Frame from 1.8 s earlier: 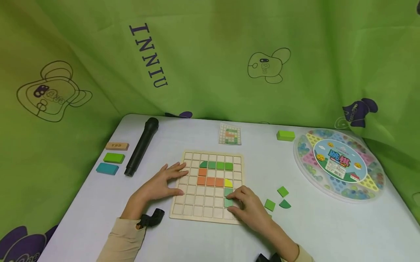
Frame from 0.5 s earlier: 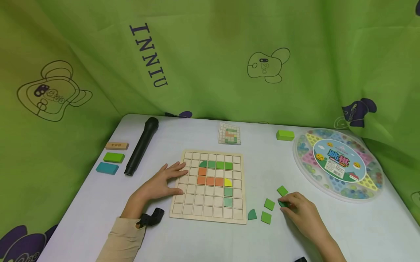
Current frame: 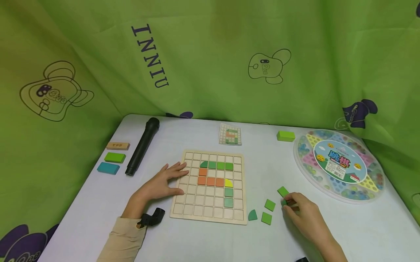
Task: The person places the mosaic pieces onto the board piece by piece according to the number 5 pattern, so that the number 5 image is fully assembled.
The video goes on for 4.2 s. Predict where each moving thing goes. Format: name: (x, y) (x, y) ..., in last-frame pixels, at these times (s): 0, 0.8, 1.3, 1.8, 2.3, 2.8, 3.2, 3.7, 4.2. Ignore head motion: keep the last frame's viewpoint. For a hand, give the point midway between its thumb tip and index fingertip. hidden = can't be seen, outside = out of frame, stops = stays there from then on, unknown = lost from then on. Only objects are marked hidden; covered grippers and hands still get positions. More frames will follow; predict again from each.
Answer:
dark green quarter-circle tile: (284, 202) (245, 209) (228, 213) stops
green square tile: (270, 205) (270, 205) (270, 205) (270, 205) (270, 205) (270, 205) (269, 204) (240, 210) (219, 212)
right hand: (285, 204) (244, 210) (227, 215) (226, 215) (239, 209) (272, 206) (270, 207) (241, 212) (220, 214)

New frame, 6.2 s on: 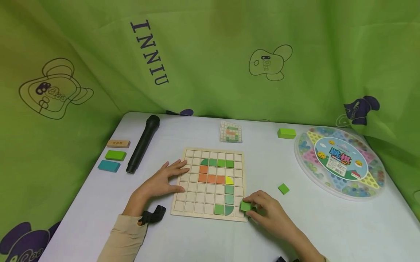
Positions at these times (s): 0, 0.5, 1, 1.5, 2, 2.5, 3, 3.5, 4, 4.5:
green square tile: (245, 207) (213, 208) (210, 208) stops
dark green quarter-circle tile: (253, 212) (253, 212) (253, 212) (253, 212) (253, 212) (254, 209) (235, 210) (203, 210) (201, 208) (199, 207)
right hand: (245, 208) (211, 210) (208, 211) (236, 211) (254, 211) (253, 212) (234, 213) (201, 212) (199, 210) (197, 209)

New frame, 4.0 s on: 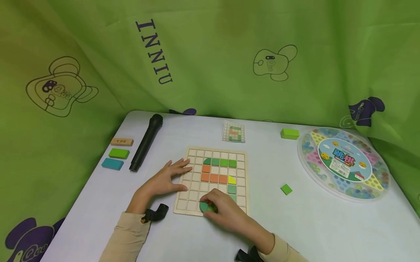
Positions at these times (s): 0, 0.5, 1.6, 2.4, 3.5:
green square tile: (286, 189) (286, 189) hidden (285, 188) (211, 200)
right hand: (201, 209) (199, 208) (266, 186) (284, 190) (210, 202)

